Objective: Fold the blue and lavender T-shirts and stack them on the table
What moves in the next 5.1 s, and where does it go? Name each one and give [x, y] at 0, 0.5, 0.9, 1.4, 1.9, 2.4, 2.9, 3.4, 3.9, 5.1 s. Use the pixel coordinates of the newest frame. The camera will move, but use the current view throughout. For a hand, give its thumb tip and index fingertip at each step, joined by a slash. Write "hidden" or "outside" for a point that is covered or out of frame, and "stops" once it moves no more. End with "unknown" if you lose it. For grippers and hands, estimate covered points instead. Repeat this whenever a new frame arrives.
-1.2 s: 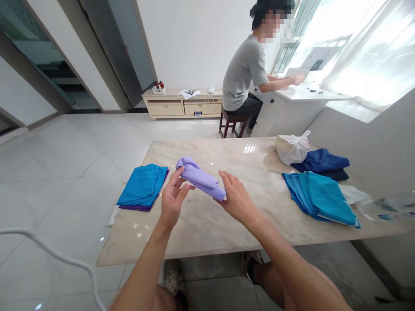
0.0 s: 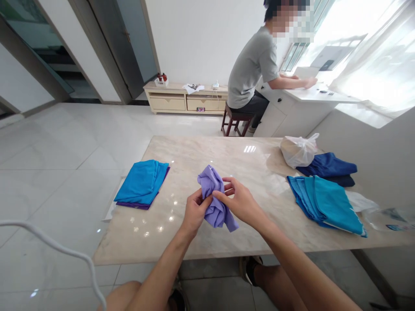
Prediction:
lavender T-shirt: [215, 199] [212, 205] [210, 212] [208, 210] [207, 204] [212, 183] [212, 201] [205, 197] [203, 194] [232, 183]
left hand: [217, 194]/[216, 192] [221, 201]/[213, 189] [209, 194]/[207, 189] [210, 195]/[206, 192] [203, 193]/[199, 188] [179, 181]/[176, 178] [196, 188]/[196, 184] [201, 212]/[203, 205] [196, 202]/[201, 201] [207, 209]/[214, 206]
right hand: [215, 192]/[218, 184] [216, 193]/[220, 206] [212, 191]/[219, 202] [212, 196]/[209, 204] [216, 188]/[208, 191] [258, 164]/[261, 158] [214, 231]/[215, 212] [230, 219]/[225, 213] [234, 189]/[231, 189] [251, 163]/[249, 166]

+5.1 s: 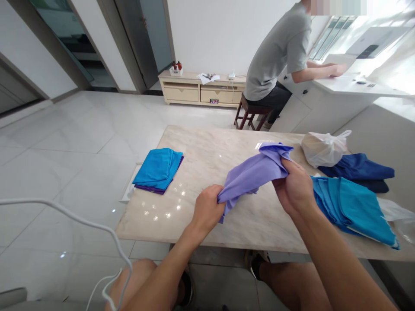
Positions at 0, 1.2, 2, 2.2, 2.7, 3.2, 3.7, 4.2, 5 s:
lavender T-shirt: [253, 175] [235, 204] [254, 216] [257, 212] [238, 216] [223, 211] [242, 220] outside hidden
left hand: [221, 198]/[229, 197] [224, 210]/[225, 194] [227, 215]/[232, 207] [225, 212]/[228, 205] [221, 206]/[232, 198] [217, 173]/[216, 180] [232, 194]/[225, 195] unknown
right hand: [276, 154]/[272, 159] [251, 180]/[246, 174] [236, 203]/[244, 199] [237, 216]/[239, 207] [233, 207]/[233, 208] [211, 208]/[220, 204] [267, 214]/[264, 220] unknown

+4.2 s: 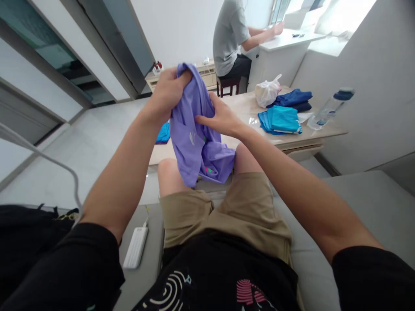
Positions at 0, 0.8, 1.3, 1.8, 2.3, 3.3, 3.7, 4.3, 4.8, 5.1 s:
lavender T-shirt: [196, 134] [191, 132] [206, 131] [199, 126] [206, 116] [215, 144] [216, 147] [216, 144] [213, 139] [212, 133]
left hand: [191, 70]/[193, 81] [132, 49]/[139, 82] [160, 122]/[152, 123] [148, 112]/[150, 118] [156, 103]/[156, 110] [194, 134]/[192, 130] [191, 141]/[189, 139] [193, 127]/[188, 123] [194, 117]/[188, 114] [195, 135]/[191, 129]
right hand: [199, 113]/[200, 102] [217, 106]/[215, 94] [251, 72]/[242, 77] [246, 87]/[249, 95] [249, 79]/[253, 86] [228, 128]/[230, 124] [234, 135]/[236, 131] [230, 121]/[234, 117] [229, 111]/[229, 108] [232, 125]/[231, 122]

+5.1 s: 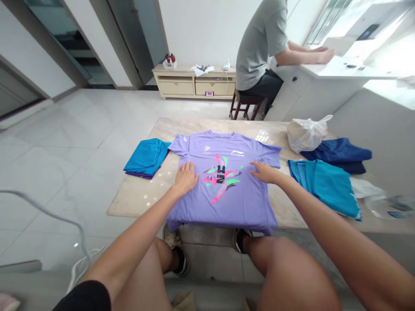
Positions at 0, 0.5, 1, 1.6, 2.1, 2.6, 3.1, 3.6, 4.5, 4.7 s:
lavender T-shirt: [222, 175] [221, 176] [214, 174] [214, 186] [215, 187] [213, 191] [212, 189] [212, 190] [208, 187] [209, 187]
left hand: [197, 174]/[192, 162] [191, 187]/[188, 173] [194, 185]/[197, 174] [199, 187]/[200, 184] [196, 192]/[200, 182] [194, 189]/[193, 187] [200, 188]/[199, 185] stops
right hand: [252, 171]/[249, 163] [234, 192]/[234, 185] [237, 184]/[239, 175] [244, 180]/[244, 178] [256, 176]/[256, 172] [260, 171]/[261, 169] [267, 174]/[277, 171] [266, 165]/[272, 166] [249, 158]/[249, 155] [249, 169]/[247, 166]

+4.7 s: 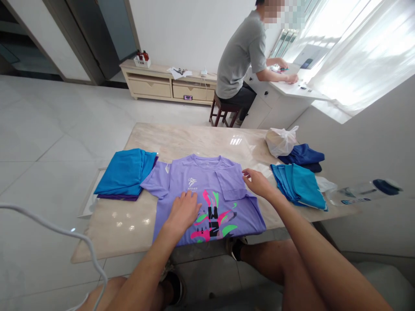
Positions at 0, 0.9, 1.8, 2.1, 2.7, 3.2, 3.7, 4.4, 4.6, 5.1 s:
lavender T-shirt: [206, 200] [209, 203] [214, 202] stops
left hand: [198, 204]/[196, 199] [167, 194]/[163, 188] [200, 200]/[204, 185] [204, 201]/[202, 188] [201, 203]/[198, 191] [205, 210]/[206, 198] [211, 210]/[211, 200] [211, 189]/[208, 178] [212, 191]/[207, 181] [213, 192]/[210, 179]
right hand: [244, 177]/[241, 174] [233, 194]/[236, 193] [228, 198]/[230, 198] [228, 198]/[231, 197] [228, 198]/[230, 197] [228, 198]/[231, 196] [228, 198]/[231, 195] [229, 201]/[229, 197] [231, 201]/[230, 197] [224, 197]/[220, 183]

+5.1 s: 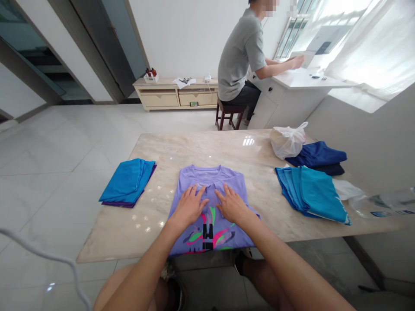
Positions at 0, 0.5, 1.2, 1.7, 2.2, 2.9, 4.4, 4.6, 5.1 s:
lavender T-shirt: [209, 210] [209, 209] [212, 211] [210, 215] [211, 215] [212, 216] [205, 197] stops
left hand: [206, 200]/[204, 187] [200, 202]/[198, 187] [206, 206]/[210, 191] [201, 215]/[204, 199] [179, 193]/[175, 190] [184, 204]/[179, 201] [165, 224]/[170, 221] [141, 273]/[146, 265] outside
right hand: [218, 205]/[216, 190] [211, 202]/[211, 189] [221, 201]/[218, 187] [219, 208]/[219, 193] [239, 191]/[239, 181] [237, 200]/[233, 189] [252, 210]/[246, 207] [254, 252]/[250, 250] outside/[263, 279]

